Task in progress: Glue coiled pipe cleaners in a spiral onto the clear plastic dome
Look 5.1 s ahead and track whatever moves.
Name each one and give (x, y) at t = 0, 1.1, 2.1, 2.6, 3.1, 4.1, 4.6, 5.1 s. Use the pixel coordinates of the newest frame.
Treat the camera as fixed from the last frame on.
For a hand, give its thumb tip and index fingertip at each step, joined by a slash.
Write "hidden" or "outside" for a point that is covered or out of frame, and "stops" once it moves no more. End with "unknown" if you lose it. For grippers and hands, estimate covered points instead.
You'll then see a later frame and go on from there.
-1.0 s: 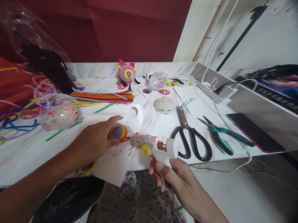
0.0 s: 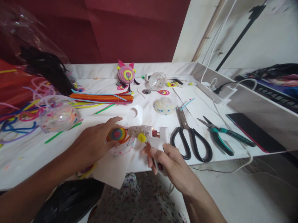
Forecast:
white hot glue gun: (154, 138) (159, 138) (188, 133) (186, 133) (192, 139) stops
left hand: (116, 139)/(120, 120) (116, 139)/(122, 118) (114, 132)/(115, 118) (115, 137)/(119, 119) stops
right hand: (147, 146)/(143, 156) (152, 146)/(143, 155) (193, 147)/(193, 133) (190, 144)/(190, 134) (145, 142)/(136, 136) (133, 131)/(128, 133) (133, 129)/(125, 133) (130, 129)/(124, 131)

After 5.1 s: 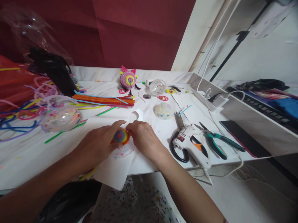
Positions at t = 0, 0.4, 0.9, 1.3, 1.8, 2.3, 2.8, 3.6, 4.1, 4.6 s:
left hand: (119, 139)/(125, 123) (118, 139)/(125, 123) (118, 140)/(124, 124) (119, 139)/(124, 124) (118, 140)/(125, 123) (117, 142)/(124, 119) (120, 139)/(125, 137) (119, 139)/(127, 141) stops
right hand: (132, 132)/(126, 134) (133, 131)/(125, 128) (131, 135)/(125, 131) (123, 137)/(118, 128) (129, 134)/(121, 125) (130, 134)/(119, 122) (130, 131)/(121, 116) (131, 132)/(128, 134) (131, 134)/(125, 134) (130, 134)/(125, 138)

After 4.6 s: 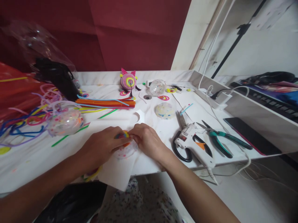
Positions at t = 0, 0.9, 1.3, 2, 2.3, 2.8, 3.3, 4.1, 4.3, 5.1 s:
white hot glue gun: (192, 142) (192, 142) (192, 142) (192, 142) (192, 142) (192, 142) (192, 142) (204, 143) (208, 143) (170, 144)
white paper sheet with round hole: (120, 162) (120, 162) (125, 128) (129, 128) stops
left hand: (123, 142)/(130, 141) (118, 144)/(127, 139) (121, 147)/(131, 144) (127, 149)/(129, 137) (128, 151)/(129, 137) (130, 147)/(131, 141) (126, 148)/(130, 140) (124, 147)/(130, 140) (123, 147)/(128, 139) (124, 149)/(126, 139)
right hand: (132, 135)/(127, 139) (133, 137)/(129, 141) (138, 145)/(132, 149) (134, 147)/(131, 152) (135, 147)/(130, 151) (138, 147)/(130, 151) (186, 154)/(182, 146) unknown

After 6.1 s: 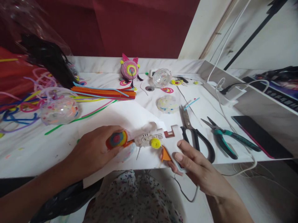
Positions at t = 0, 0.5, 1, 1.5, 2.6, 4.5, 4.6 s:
white hot glue gun: (166, 141) (165, 139) (165, 140) (165, 138) (166, 139) (191, 135) (189, 135)
right hand: (173, 153)/(175, 158) (172, 150)/(173, 155) (173, 151)/(173, 157) (172, 148)/(174, 154) (172, 149)/(174, 157) (200, 154)/(197, 140) (199, 154)/(194, 139)

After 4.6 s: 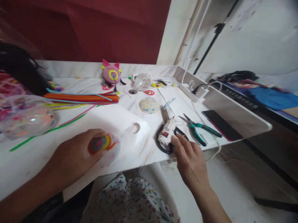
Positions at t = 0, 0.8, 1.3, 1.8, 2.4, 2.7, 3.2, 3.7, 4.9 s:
white hot glue gun: (168, 132) (173, 137) stops
left hand: (102, 146)/(104, 136) (103, 149)/(106, 138) (103, 149)/(106, 138) (101, 150)/(106, 139) (102, 150)/(107, 139) (104, 150)/(107, 140) (98, 150)/(100, 137) (95, 151)/(100, 139) (96, 151)/(105, 143)
right hand: (177, 147)/(172, 135) (117, 144)/(113, 149) (115, 142)/(111, 147) (115, 141)/(110, 145) (112, 142)/(110, 150) (112, 147)/(109, 156) (114, 146)/(109, 156) (115, 146)/(110, 156) (116, 147)/(108, 150)

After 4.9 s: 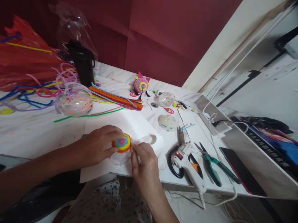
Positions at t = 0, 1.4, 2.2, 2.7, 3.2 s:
white paper sheet with round hole: (129, 128) (135, 136) stops
left hand: (119, 146)/(126, 142) (124, 149)/(130, 138) (121, 146)/(129, 145) (122, 146)/(130, 143) (124, 146)/(131, 144)
right hand: (136, 149)/(127, 149) (133, 155)/(125, 154) (134, 154)/(127, 155) (134, 156)/(126, 156) (136, 156)/(127, 158)

